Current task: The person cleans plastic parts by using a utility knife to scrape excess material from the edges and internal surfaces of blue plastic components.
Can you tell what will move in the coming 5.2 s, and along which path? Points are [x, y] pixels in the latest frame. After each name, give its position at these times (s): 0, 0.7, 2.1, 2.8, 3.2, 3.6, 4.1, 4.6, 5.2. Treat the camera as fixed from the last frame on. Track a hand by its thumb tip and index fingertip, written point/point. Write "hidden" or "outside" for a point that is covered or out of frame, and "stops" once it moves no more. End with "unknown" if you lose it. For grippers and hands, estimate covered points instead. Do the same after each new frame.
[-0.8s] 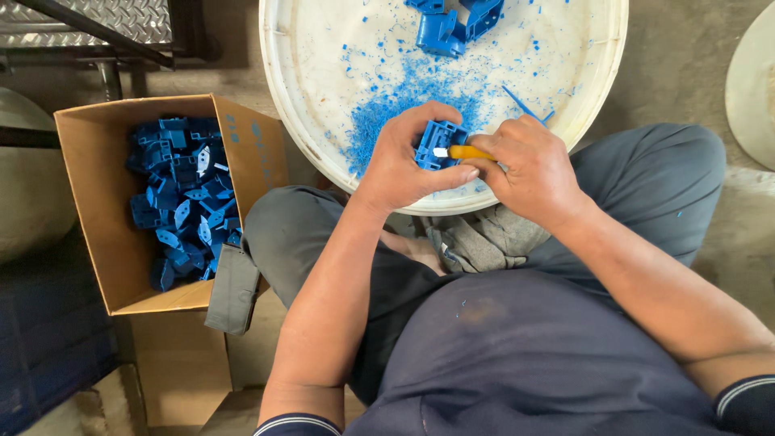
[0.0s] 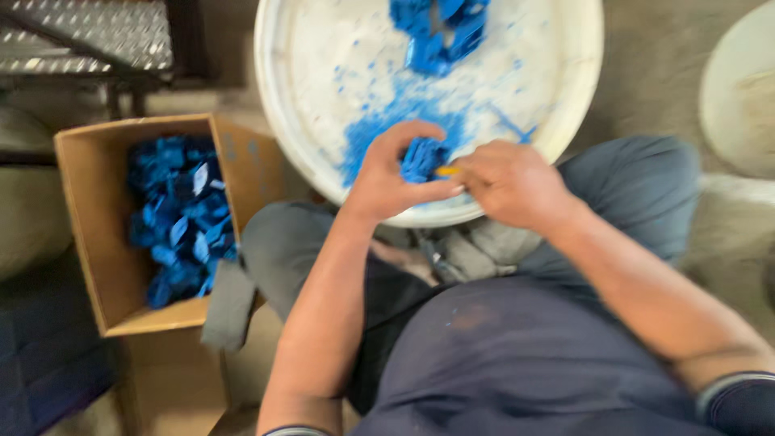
blue plastic component: [424, 160] [437, 153] [432, 133] [425, 136] [426, 135] [416, 125] [416, 130] stops
yellow utility knife: [460, 171] [467, 122] [475, 143] [487, 134] [485, 143] [491, 139] [489, 133] [489, 140] [488, 147]
left hand: [453, 189]/[437, 144] [457, 187]/[453, 131] [459, 152]/[433, 105] [429, 150]/[426, 113] [428, 147]/[424, 114] [430, 143]/[415, 107] [434, 146]/[417, 106] [435, 144]/[420, 113] [435, 144]/[421, 114]
right hand: [466, 184]/[457, 176] [450, 162]/[461, 129] [466, 128]/[460, 120] [467, 130]/[465, 125] [465, 142]/[463, 140] [479, 140]/[470, 125] [442, 158]/[466, 125] [443, 157]/[475, 140] [444, 155]/[478, 152]

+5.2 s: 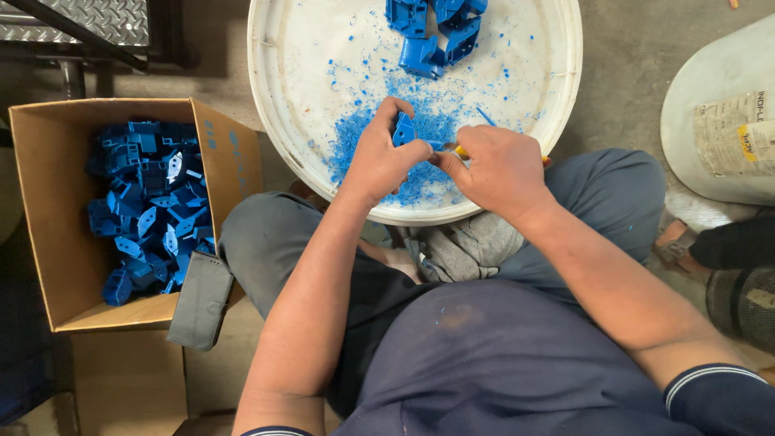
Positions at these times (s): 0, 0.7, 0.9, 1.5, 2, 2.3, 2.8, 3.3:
blue plastic component: [409, 134] [406, 135] [402, 135] [409, 153] [407, 154] [407, 153] [403, 145] [402, 138]
yellow utility knife: [477, 153] [469, 140] [487, 141] [469, 148] [466, 151] [464, 153] [473, 147] [500, 138]
left hand: [426, 147]/[412, 118] [428, 146]/[414, 120] [423, 142]/[412, 119] [414, 129]/[435, 119] [411, 129]/[433, 122] [413, 130]/[433, 124] [416, 137]/[427, 117] [415, 123]/[419, 104]
right hand: [433, 160]/[467, 157] [443, 149]/[446, 144] [467, 116]/[465, 125] [422, 165]/[456, 154] [420, 163]/[456, 157] [420, 164]/[456, 164] [438, 165]/[442, 143] [469, 131]/[475, 141]

